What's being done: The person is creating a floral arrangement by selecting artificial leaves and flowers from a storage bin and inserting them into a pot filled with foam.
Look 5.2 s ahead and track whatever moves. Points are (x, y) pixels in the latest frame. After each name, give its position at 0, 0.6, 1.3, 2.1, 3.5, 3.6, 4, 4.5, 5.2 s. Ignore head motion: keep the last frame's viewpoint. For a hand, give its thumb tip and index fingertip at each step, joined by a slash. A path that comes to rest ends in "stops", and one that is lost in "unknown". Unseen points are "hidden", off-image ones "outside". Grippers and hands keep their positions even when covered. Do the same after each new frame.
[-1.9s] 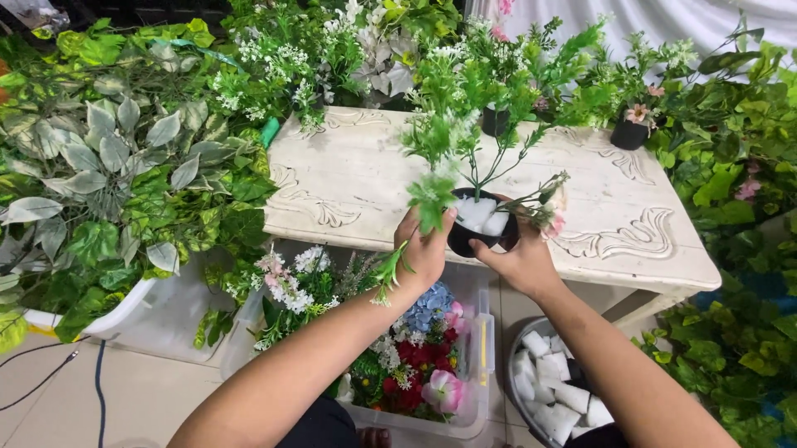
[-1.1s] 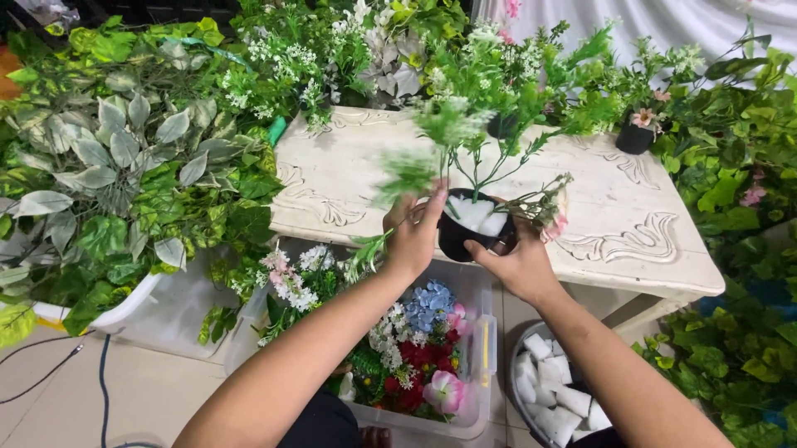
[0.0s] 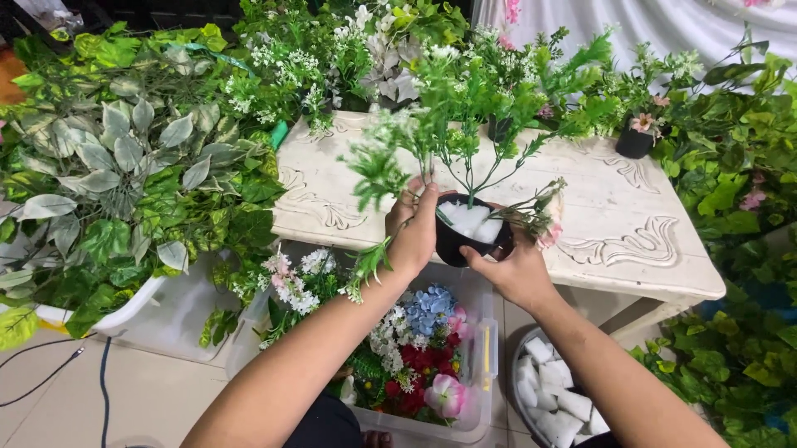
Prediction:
green sprig with tiny white blossoms: (392, 180) (372, 196) (376, 198) (386, 197) (415, 199) (412, 199) (412, 196) (413, 193) (400, 189)
left hand: (433, 182)/(435, 187) (414, 198)/(437, 192) (414, 201)/(440, 204) (431, 193)/(440, 197) (472, 244)/(446, 219) (467, 244)/(443, 219) (469, 241)/(443, 217) (469, 241)/(442, 215) (469, 235)/(436, 210)
right hand: (464, 252)/(488, 229) (463, 259)/(484, 237) (450, 256)/(474, 221) (446, 255)/(468, 217) (459, 240)/(482, 210) (457, 242)/(478, 216) (454, 242)/(476, 218) (466, 248)/(487, 226) (452, 237)/(479, 209)

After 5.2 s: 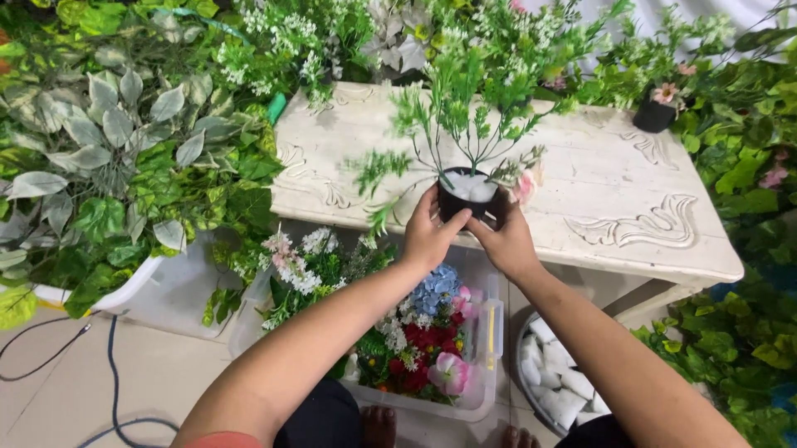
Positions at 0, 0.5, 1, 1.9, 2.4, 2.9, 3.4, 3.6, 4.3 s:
small black pot with foam and stems: (468, 195) (420, 206) (374, 208) (358, 208) (352, 199) (325, 195) (314, 193) stops
green sprig with tiny white blossoms: (401, 164) (337, 185) (261, 201) (249, 208) (237, 203) (210, 198) (193, 204) stops
white and pale pink flower sprig: (295, 261) (295, 261) (295, 261) (295, 261) (295, 261) (295, 261) (380, 324) (381, 361) (456, 379)
left hand: (473, 214)/(438, 187) (428, 230)/(396, 195) (379, 229)/(361, 197) (357, 230)/(346, 200) (355, 219)/(342, 194) (330, 210)/(314, 188) (320, 208)/(303, 185) (313, 203)/(295, 180) (317, 205)/(302, 182)
right hand: (455, 216)/(484, 186) (425, 240)/(442, 202) (404, 275)/(405, 262) (366, 359)/(366, 361) (384, 285)/(382, 276) (381, 301)/(373, 298) (449, 316)/(446, 308) (413, 290)/(417, 299) (392, 351)/(401, 342)

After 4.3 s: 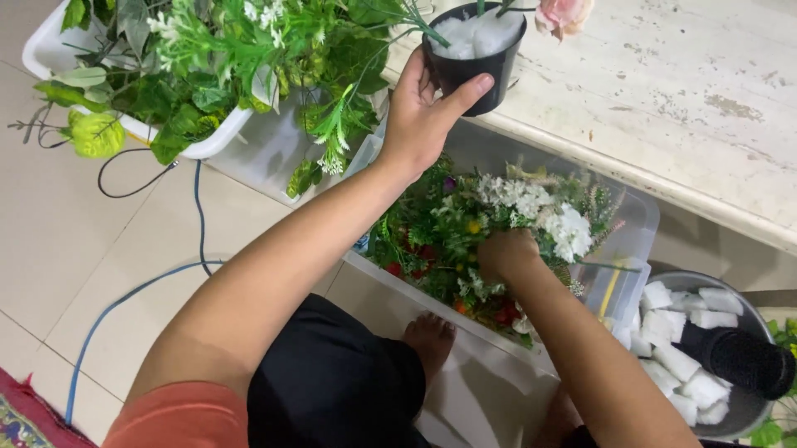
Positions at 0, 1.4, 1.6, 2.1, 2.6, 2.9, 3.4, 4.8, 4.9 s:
small black pot with foam and stems: (472, 57) (465, 12) outside (574, 11) (621, 46) (603, 51) (585, 54) (601, 114) (598, 111)
green sprig with tiny white blossoms: (305, 37) (261, 31) (234, 16) outside outside outside outside (538, 58) (535, 60)
lily bud stem with long leaves: hidden (482, 145) (530, 164) (714, 120) outside outside outside outside outside
left hand: (481, 83)/(457, 40) (477, 46)/(448, 1) (480, 15)/outside (616, 39)/outside (651, 84)/(580, 26) (634, 90)/(566, 31) (616, 87)/(535, 38) (636, 156)/(555, 129) (635, 158)/(555, 129)
right hand: (489, 279)/(499, 271) (465, 159)/(473, 152) (498, 175)/(484, 183) (668, 140)/(672, 161) (742, 163)/(694, 196) (745, 155)/(734, 184) (796, 149)/(789, 168) outside outside

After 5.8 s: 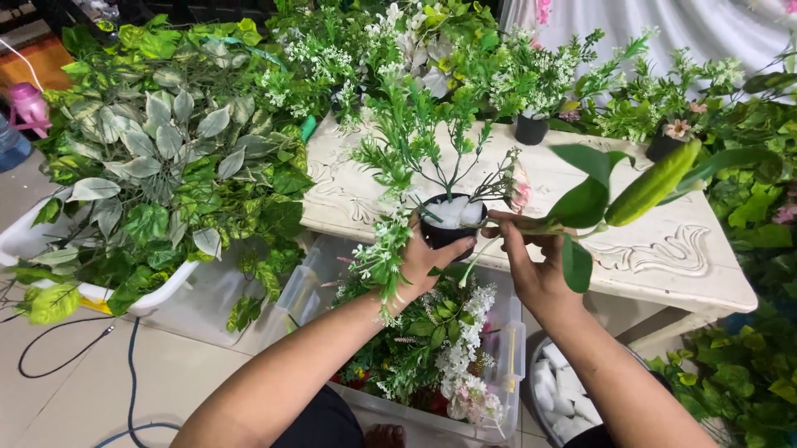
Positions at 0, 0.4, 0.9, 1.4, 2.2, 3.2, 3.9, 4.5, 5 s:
small black pot with foam and stems: (451, 221) (457, 226) (463, 223) (473, 227) (465, 225) (457, 224) (463, 226) (462, 225) (473, 223)
green sprig with tiny white blossoms: (394, 199) (400, 204) (409, 210) (424, 216) (424, 225) (418, 232) (423, 234) (416, 233) (429, 239)
lily bud stem with long leaves: (598, 209) (593, 197) (607, 206) (608, 189) (557, 182) (559, 219) (565, 225) (562, 221) (579, 209)
left hand: (483, 239)/(441, 203) (500, 235)/(439, 211) (469, 244)/(452, 208) (405, 255)/(423, 234) (372, 278)/(425, 280) (437, 211)/(447, 205) (433, 224)/(449, 209) (437, 227)/(446, 217) (469, 222)/(470, 215)
right hand: (508, 224)/(516, 217) (513, 218)/(500, 209) (525, 222)/(518, 217) (525, 212)/(520, 205) (500, 212)/(494, 208) (492, 229)/(488, 221) (499, 234)/(496, 229) (495, 232)/(493, 225) (506, 223)/(498, 216)

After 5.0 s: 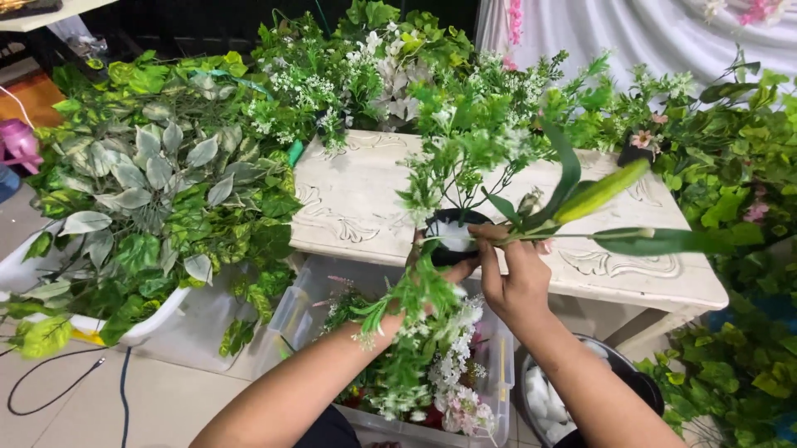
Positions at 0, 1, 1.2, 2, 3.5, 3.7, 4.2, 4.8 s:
small black pot with foam and stems: (456, 238) (465, 259) (468, 257) (459, 233) (466, 243) (465, 242) (473, 256) (473, 247)
green sprig with tiny white blossoms: (415, 255) (384, 218) (385, 215) (403, 248) (376, 215) (376, 215) (415, 235) (401, 227)
lily bud stem with long leaves: (548, 221) (540, 186) (542, 185) (532, 196) (505, 163) (499, 157) (538, 185) (535, 178)
left hand: (452, 237)/(454, 230) (521, 248)/(482, 245) (520, 247)/(490, 243) (510, 225)/(469, 204) (472, 256)/(452, 222) (470, 257)/(443, 231) (480, 275)/(474, 252) (496, 270)/(496, 256)
right hand: (483, 237)/(475, 231) (487, 232)/(489, 222) (488, 233)/(490, 225) (497, 243)/(487, 215) (526, 228)/(518, 245) (524, 227)/(508, 234) (468, 237)/(462, 221) (464, 241)/(463, 234)

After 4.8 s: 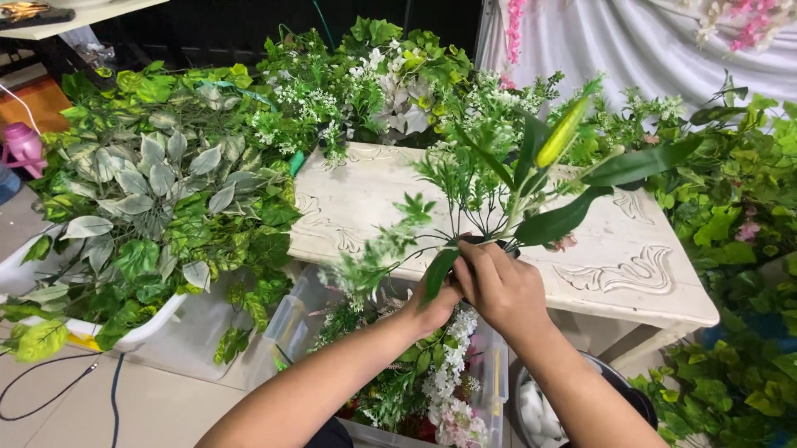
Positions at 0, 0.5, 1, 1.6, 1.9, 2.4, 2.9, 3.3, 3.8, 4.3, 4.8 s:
small black pot with foam and stems: (468, 260) (467, 263) (469, 267) (471, 268) (473, 269) (467, 261) (467, 262) (470, 261) (470, 269) (472, 277) (476, 285)
green sprig with tiny white blossoms: (398, 239) (404, 242) (412, 248) (413, 246) (407, 239) (404, 254) (407, 257) (408, 253) (398, 242) (391, 239) (390, 238)
lily bud stem with long leaves: (528, 195) (543, 199) (545, 198) (548, 199) (534, 194) (533, 205) (532, 203) (533, 198) (525, 194) (516, 209) (515, 222)
left hand: (490, 283)/(491, 269) (498, 283)/(481, 262) (503, 290)/(491, 275) (498, 289)/(480, 272) (500, 281)/(490, 263) (494, 274)/(485, 276) (502, 278)/(493, 286) (508, 264)/(497, 278) (495, 280)/(479, 261) (476, 290)/(463, 253) (483, 296)/(475, 257)
right hand: (460, 254)/(459, 248) (481, 245)/(485, 256) (485, 246)/(485, 265) (489, 249)/(489, 265) (475, 253)/(470, 242) (477, 252)/(483, 243) (482, 244)/(479, 256) (485, 246)/(486, 264) (477, 253)/(480, 239) (537, 235)/(529, 215) (554, 234)/(529, 237)

